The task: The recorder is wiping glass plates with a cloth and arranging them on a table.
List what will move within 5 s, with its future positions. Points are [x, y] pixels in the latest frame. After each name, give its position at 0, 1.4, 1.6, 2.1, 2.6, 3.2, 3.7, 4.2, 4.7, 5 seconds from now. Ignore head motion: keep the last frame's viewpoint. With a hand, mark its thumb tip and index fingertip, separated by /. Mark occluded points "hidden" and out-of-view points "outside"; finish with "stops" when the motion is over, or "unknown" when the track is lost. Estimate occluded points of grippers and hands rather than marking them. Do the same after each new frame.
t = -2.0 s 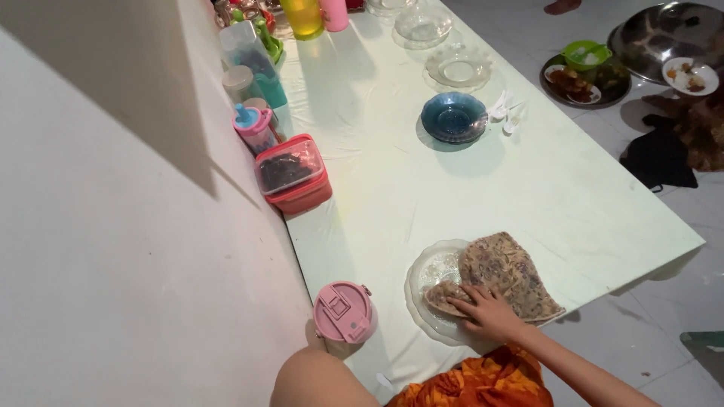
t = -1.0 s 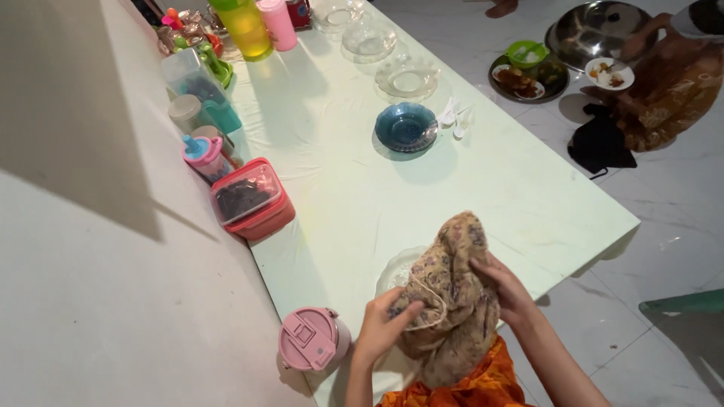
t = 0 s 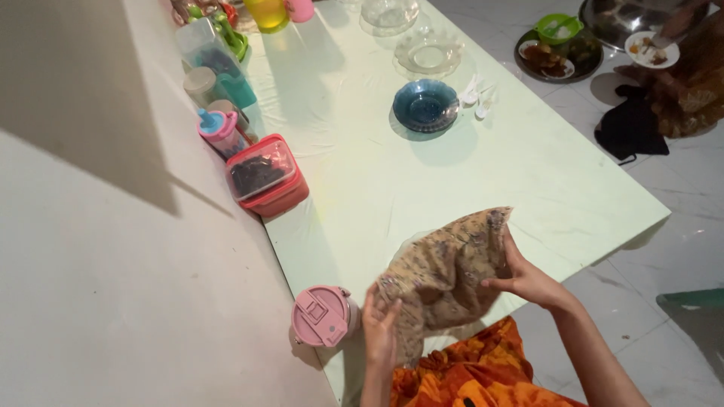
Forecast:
beige floral cloth: [446, 277] [441, 281] [446, 283] [485, 275] [455, 308] [492, 314] [505, 318] [487, 301] [445, 267] [445, 259]
left hand: [400, 301]/[381, 282] [372, 283]/[369, 279] [371, 282]/[369, 285] [398, 286]/[379, 271] [404, 277]/[447, 278] [472, 321]/[472, 283] [481, 307]/[498, 294] [471, 297]/[469, 279] [419, 284]/[391, 263] [419, 283]/[403, 265]
right hand: [486, 279]/[508, 220] [517, 267]/[514, 265] [525, 258]/[522, 260] [535, 247]/[537, 249] [433, 354]/[430, 347] [496, 289]/[495, 284] [511, 262]/[504, 270] [512, 256]/[508, 260] [424, 279]/[435, 247] [421, 274]/[429, 241]

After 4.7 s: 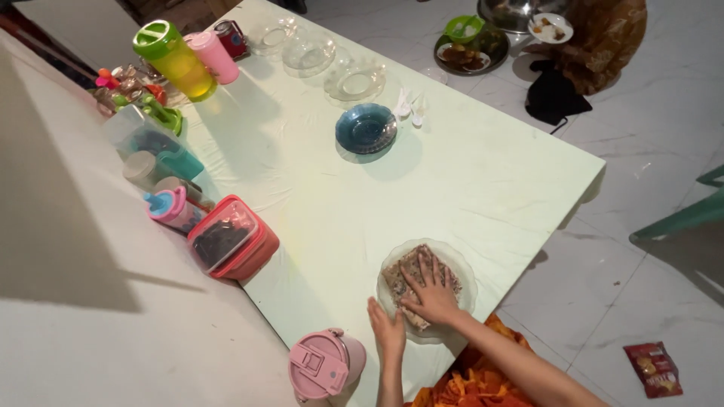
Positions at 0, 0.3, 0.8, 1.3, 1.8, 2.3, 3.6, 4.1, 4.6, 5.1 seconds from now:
beige floral cloth: [419, 283] [416, 275] [420, 281] [414, 301] [427, 321] [473, 275] [450, 293] [448, 294] [444, 289] [422, 311]
left hand: [399, 307]/[367, 292] [398, 306]/[380, 291] [394, 306]/[378, 292] [386, 304]/[381, 292] [390, 308]/[383, 293] [391, 320]/[399, 312] [396, 327]/[402, 328] [394, 326]/[401, 328] [398, 321]/[396, 314] [397, 321]/[396, 312]
right hand: [402, 300]/[403, 265] [397, 296]/[397, 261] [405, 304]/[400, 271] [408, 340]/[399, 296] [447, 323]/[435, 312] [494, 282]/[490, 254] [422, 318]/[421, 278] [421, 319]/[420, 279] [414, 309]/[414, 272] [408, 328]/[398, 292]

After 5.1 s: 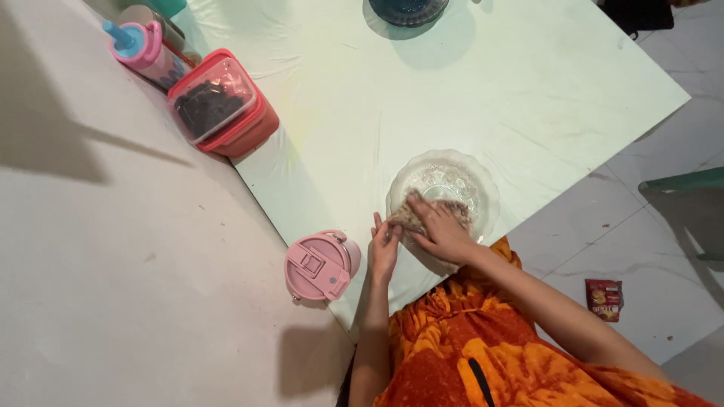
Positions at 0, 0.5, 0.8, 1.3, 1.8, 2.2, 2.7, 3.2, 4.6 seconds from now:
clear patterned glass plate: [442, 203] [442, 203] [442, 203] [449, 203] [500, 210] [471, 188] [443, 198] [444, 202] [458, 204]
beige floral cloth: [430, 220] [467, 199] [436, 217] [441, 220] [569, 199] [498, 194] [480, 155] [452, 162] [505, 149]
left hand: [399, 224]/[399, 215] [400, 225]/[402, 221] [399, 223]/[400, 215] [404, 207]/[421, 196] [427, 197]/[456, 203] [410, 195]/[457, 191] [411, 223]/[442, 205] [428, 224]/[443, 211] [438, 249]/[435, 232]
right hand: [411, 236]/[408, 197] [437, 215]/[439, 180] [411, 252]/[405, 205] [441, 235]/[436, 219] [565, 181]/[557, 181] [486, 220]/[496, 189] [484, 149]/[465, 121] [429, 211]/[417, 152] [506, 99]/[480, 117]

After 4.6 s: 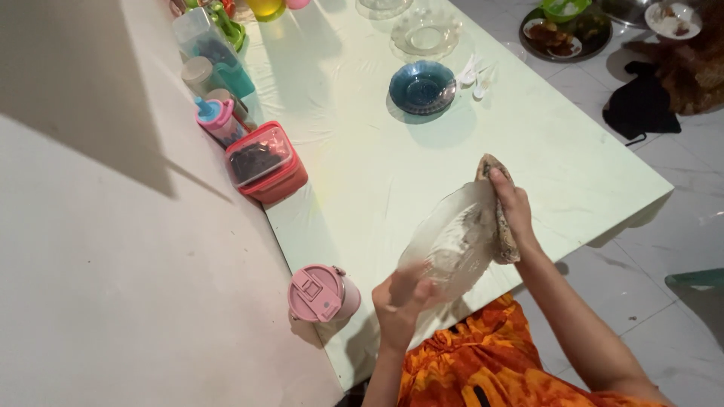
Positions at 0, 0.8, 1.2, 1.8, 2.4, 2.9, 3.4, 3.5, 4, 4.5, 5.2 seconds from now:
clear patterned glass plate: [450, 245] [462, 305] [461, 308] [462, 310] [462, 315] stops
beige floral cloth: [498, 211] [482, 253] [483, 255] [484, 257] stops
left hand: [432, 283]/[431, 269] [420, 282]/[418, 258] [407, 276]/[420, 260] [404, 279]/[421, 269] [392, 279]/[409, 274] [381, 274]/[409, 273] stops
right hand: [495, 171]/[477, 185] [462, 225]/[470, 250] [462, 228]/[472, 253] [462, 231]/[472, 255] [461, 234]/[474, 258] stops

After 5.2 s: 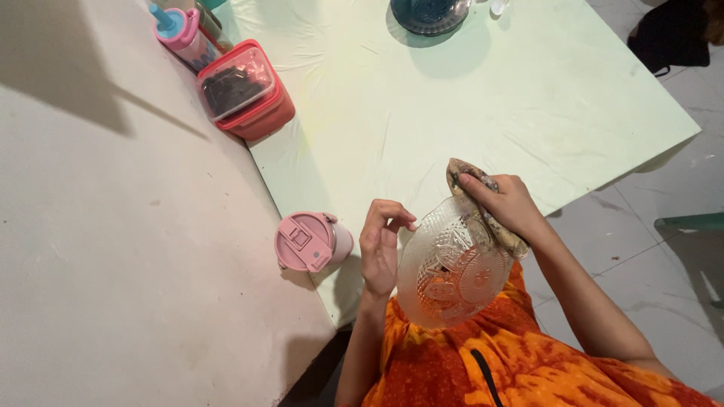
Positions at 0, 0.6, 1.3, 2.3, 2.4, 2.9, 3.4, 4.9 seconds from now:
left hand: [374, 228]/[406, 220] [375, 229]/[410, 222] [395, 267]/[416, 233] [407, 229]/[384, 210] [406, 228]/[384, 210] [406, 223]/[384, 212] [395, 229]/[389, 212] [354, 217]/[382, 201]

